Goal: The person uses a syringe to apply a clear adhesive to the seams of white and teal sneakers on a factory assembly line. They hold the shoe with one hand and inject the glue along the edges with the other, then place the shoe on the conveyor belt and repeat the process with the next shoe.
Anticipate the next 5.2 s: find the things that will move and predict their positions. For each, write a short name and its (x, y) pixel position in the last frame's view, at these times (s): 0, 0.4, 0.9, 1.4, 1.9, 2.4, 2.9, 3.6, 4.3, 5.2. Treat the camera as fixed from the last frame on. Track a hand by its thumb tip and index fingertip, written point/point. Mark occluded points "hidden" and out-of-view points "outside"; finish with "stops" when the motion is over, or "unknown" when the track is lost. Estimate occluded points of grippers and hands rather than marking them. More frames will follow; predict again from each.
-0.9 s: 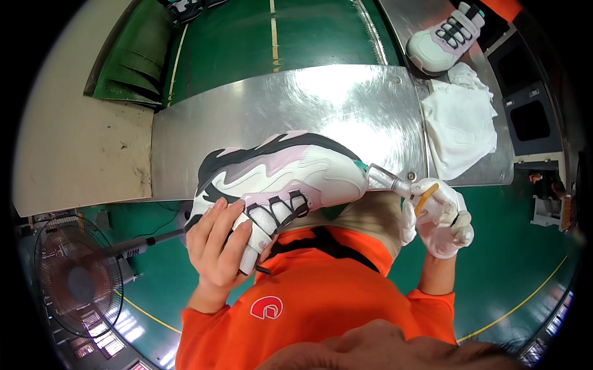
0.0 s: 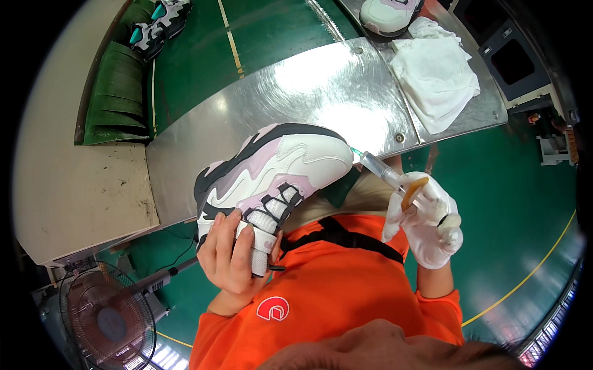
white and lilac sneaker: (269, 180) (271, 167) (268, 146) (264, 146) (220, 143) (218, 141) (242, 138) (238, 141) (233, 146) (243, 141)
glue syringe with teal tip: (384, 172) (369, 177) (349, 174) (348, 175) (338, 95) (208, 91) (333, 31) (321, 102) (310, 91) (332, 66)
left hand: (272, 233)/(246, 227) (259, 220)/(233, 198) (238, 176)/(215, 139) (297, 111)/(300, 98) (225, 87)/(253, 44) (149, 106)/(166, 82) (185, 170)/(184, 175) (235, 129)/(219, 112) (243, 133)/(222, 112) (254, 134)/(220, 111)
right hand: (452, 236)/(389, 177) (381, 274)/(375, 193) (345, 253)/(345, 200) (341, 251)/(344, 199) (427, 261)/(385, 146) (290, 135)/(238, 87) (422, 97)/(361, 40) (303, 165)/(294, 135) (298, 152)/(287, 129) (299, 113)/(308, 85)

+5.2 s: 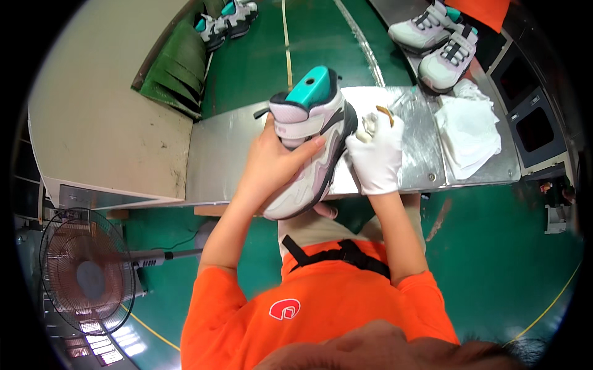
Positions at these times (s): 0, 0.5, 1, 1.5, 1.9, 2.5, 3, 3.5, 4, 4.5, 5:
white and lilac sneaker: (309, 143) (305, 95) (319, 2) (312, 8) (312, 8) (312, 8) (312, 8) (312, 8) (312, 8) (312, 8) hidden
white and lilac sneaker: (423, 31) (423, 31) (423, 31) (423, 31) (408, 15) (305, 149) (300, 156) (298, 151) (295, 149) (302, 154) (304, 158)
glue syringe with teal tip: (393, 105) (456, 131) (464, 161) (462, 145) (450, 146) (454, 140) (396, 126) (337, 121) (336, 122) (347, 123) (371, 131)
left hand: (320, 140)/(291, 112) (303, 73)/(296, 73) (328, 2)/outside (425, 15)/(449, 22) outside (267, 181)/(287, 169) (272, 184)/(277, 168) (272, 174)/(277, 161) (273, 173)/(277, 161) (271, 178)/(276, 162) (273, 181)/(273, 163)
right hand: (356, 136)/(369, 115) (420, 159)/(441, 133) (420, 184)/(455, 166) (420, 163)/(452, 144) (411, 168)/(443, 146) (440, 175)/(456, 142) (446, 149)/(418, 135) (404, 110)/(363, 115) (410, 108)/(365, 116) (415, 107)/(374, 122) (443, 130)/(396, 137)

